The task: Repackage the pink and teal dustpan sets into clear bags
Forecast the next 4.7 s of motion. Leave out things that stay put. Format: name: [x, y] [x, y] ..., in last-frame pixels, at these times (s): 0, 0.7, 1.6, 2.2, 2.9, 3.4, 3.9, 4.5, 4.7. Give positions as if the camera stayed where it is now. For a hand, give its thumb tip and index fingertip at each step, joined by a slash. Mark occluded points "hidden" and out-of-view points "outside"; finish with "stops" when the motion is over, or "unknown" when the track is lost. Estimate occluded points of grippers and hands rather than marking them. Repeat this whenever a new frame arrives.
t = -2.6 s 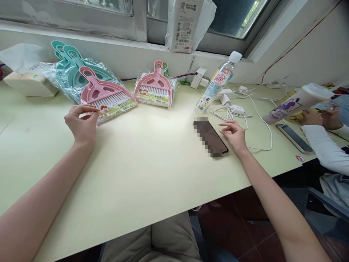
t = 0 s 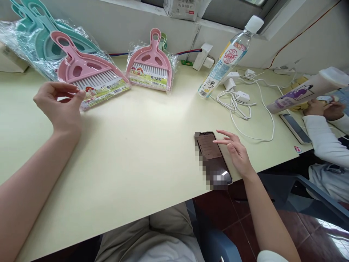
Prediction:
black smartphone: [213, 159] [213, 159] [213, 159] [213, 159] [215, 125] [220, 124] stops
pink dustpan: [88, 74] [90, 74] [89, 74] [89, 74] [87, 101] [102, 112] [99, 119] [83, 102] [90, 100]
pink brush with white bristles: [88, 70] [89, 70] [89, 70] [88, 69] [83, 96] [97, 108] [93, 115] [76, 96] [83, 93]
colorful paper label card: [105, 92] [106, 93] [106, 92] [102, 92] [86, 121] [101, 131] [94, 147] [92, 121] [99, 120]
clear plastic bag: [93, 79] [94, 79] [94, 80] [93, 79] [85, 106] [100, 118] [95, 125] [82, 108] [89, 107]
left hand: [87, 93]/[75, 86] [87, 93]/[80, 91] [87, 94]/[81, 91] [75, 101]/[66, 82] [66, 115]/[42, 103] [81, 118]/[70, 112] [86, 124]/[85, 118] [67, 117]/[68, 104] [69, 119]/[70, 104]
right hand: [228, 144]/[213, 143] [227, 145]/[214, 147] [222, 149]/[218, 136] [223, 143]/[230, 129] [202, 121]/[215, 105] [150, 115]/[145, 104] [104, 138]/[109, 133] [115, 117]/[114, 120] [120, 111]/[120, 113]

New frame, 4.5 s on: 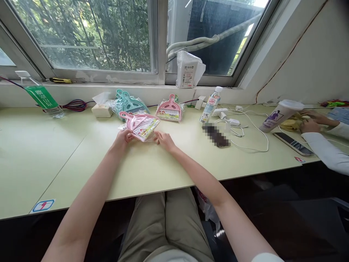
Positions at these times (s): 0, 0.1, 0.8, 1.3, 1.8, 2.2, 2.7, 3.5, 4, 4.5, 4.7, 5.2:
pink dustpan: [141, 125] [144, 124] [148, 129] [146, 138] [154, 131] [153, 128] [153, 136] [161, 144] [150, 133] [150, 140] [151, 140] [169, 146]
pink brush with white bristles: [139, 122] [142, 121] [146, 127] [144, 137] [152, 129] [150, 126] [151, 133] [159, 140] [173, 125] [179, 138] [179, 136] [166, 144]
colorful paper label card: [147, 130] [151, 130] [161, 132] [162, 136] [166, 131] [166, 130] [178, 127] [191, 138] stops
clear plastic bag: [141, 127] [144, 126] [149, 132] [139, 138] [122, 136] [106, 134] stops
left hand: [133, 132]/[134, 127] [135, 132]/[136, 126] [135, 126]/[137, 127] [123, 121]/[123, 120] unknown
right hand: [153, 132]/[151, 135] [156, 129]/[154, 132] [157, 127]/[163, 122] [156, 133]/[158, 127] [164, 128]/[167, 124] [164, 127]/[167, 123] [179, 125]/[178, 123] [156, 133]/[160, 135] [172, 119]/[171, 121] [177, 133]/[180, 133] [178, 131]/[180, 131] [161, 139]/[163, 139]

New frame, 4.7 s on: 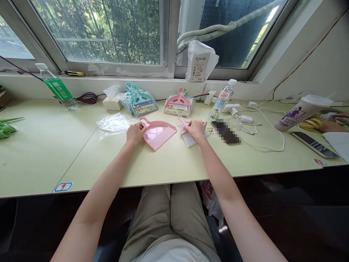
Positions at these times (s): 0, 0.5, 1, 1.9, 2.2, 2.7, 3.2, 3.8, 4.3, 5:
pink dustpan: [158, 133] [177, 141] [175, 141] [174, 142] [175, 142] [174, 142] [174, 144] [169, 139] [163, 127] [159, 127]
pink brush with white bristles: [187, 131] [173, 139] [172, 139] [172, 140] [172, 140] [172, 140] [171, 142] [167, 136] [161, 125] [157, 124]
colorful paper label card: [209, 132] [209, 132] [209, 132] [209, 132] [209, 132] [209, 132] [209, 132] [209, 132] [209, 132] [199, 136]
left hand: [146, 127]/[145, 130] [160, 133]/[163, 132] [156, 133]/[159, 132] [155, 133]/[159, 133] [156, 133]/[161, 132] [157, 133]/[160, 133] [155, 133]/[160, 133] [155, 126]/[158, 117] [160, 130]/[157, 122] [155, 129]/[153, 120]
right hand: [186, 126]/[188, 126] [168, 133]/[171, 133] [164, 135]/[166, 134] [165, 135]/[168, 135] [165, 135]/[168, 134] [165, 136]/[168, 134] [164, 137]/[167, 136] [164, 131]/[167, 130] [184, 120]/[182, 119] [188, 136]/[187, 130]

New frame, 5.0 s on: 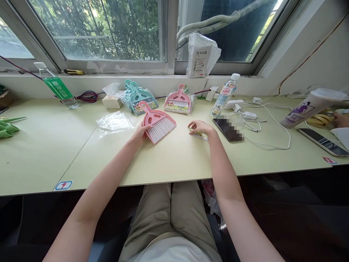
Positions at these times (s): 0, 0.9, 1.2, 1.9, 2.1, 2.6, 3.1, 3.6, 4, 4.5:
pink dustpan: [158, 124] [160, 126] [160, 126] [159, 120] [158, 120] [160, 120] [159, 120] [160, 119] [162, 119] [161, 123]
pink brush with white bristles: [156, 122] [158, 122] [159, 123] [157, 117] [156, 117] [158, 116] [157, 116] [158, 116] [160, 115] [160, 120]
colorful paper label card: [198, 134] [163, 133] [162, 133] [161, 126] [159, 127] [160, 126] [161, 126] [161, 126] [163, 126] [164, 129]
left hand: [154, 127]/[153, 118] [158, 127]/[156, 119] [160, 129]/[159, 119] [158, 126]/[152, 115] [157, 126]/[152, 115] [158, 127]/[152, 114] [158, 126]/[152, 114] [158, 125]/[153, 114] [125, 115]/[126, 115] [124, 125]/[121, 123]
right hand: [189, 133]/[188, 128] [173, 122]/[176, 123] [173, 124]/[175, 123] [168, 122]/[166, 121] [168, 121]/[166, 120] [165, 128]/[166, 124] [164, 126]/[165, 124] [164, 127]/[165, 125] [167, 125]/[170, 123] [166, 128]/[169, 124]

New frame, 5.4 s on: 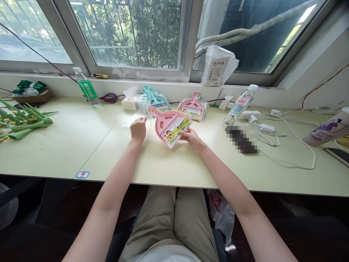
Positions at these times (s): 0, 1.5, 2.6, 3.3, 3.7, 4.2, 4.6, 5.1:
pink brush with white bristles: [169, 124] [176, 120] [170, 120] [169, 119] [167, 123] [172, 120] stops
clear plastic bag: [136, 119] [153, 119] [156, 117] [157, 116] [155, 115] [151, 112] [163, 116] [170, 119]
left hand: [142, 123]/[147, 117] [151, 124]/[159, 117] [157, 120]/[160, 116] [158, 124]/[163, 120] [154, 122]/[154, 112] [147, 119]/[148, 107] [157, 123]/[160, 115] [166, 130]/[169, 125]
right hand: [177, 132]/[178, 129] [181, 129]/[183, 126] [177, 130]/[180, 126] [176, 130]/[179, 125] [176, 130]/[178, 126] [180, 128]/[182, 124] stops

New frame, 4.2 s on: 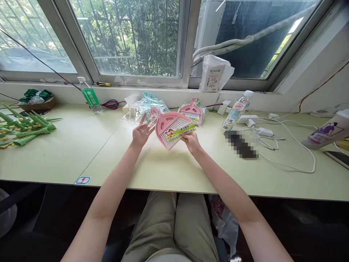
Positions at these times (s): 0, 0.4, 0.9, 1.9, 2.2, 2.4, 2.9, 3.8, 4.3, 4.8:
pink dustpan: [173, 129] [171, 130] [173, 128] [175, 128] [179, 122] [180, 124] [163, 134] [176, 126] stops
pink brush with white bristles: [171, 125] [168, 127] [170, 125] [173, 125] [177, 119] [178, 120] [159, 132] [175, 123] stops
colorful paper label card: [179, 132] [178, 134] [176, 134] [179, 134] [182, 130] [182, 131] [171, 139] [181, 133] stops
clear plastic bag: [150, 119] [162, 122] [168, 125] [173, 127] [179, 122] [180, 124] [164, 134] [177, 129] stops
left hand: [147, 125]/[148, 113] [157, 128]/[159, 121] [165, 135]/[169, 130] [170, 133]/[172, 126] [178, 142]/[182, 137] [166, 128]/[173, 125] unknown
right hand: [179, 133]/[181, 129] [178, 134]/[180, 130] [177, 135]/[182, 128] [178, 133]/[184, 129] [181, 131]/[187, 127] [182, 131]/[188, 127] [170, 139]/[174, 131] [181, 134]/[186, 128] stops

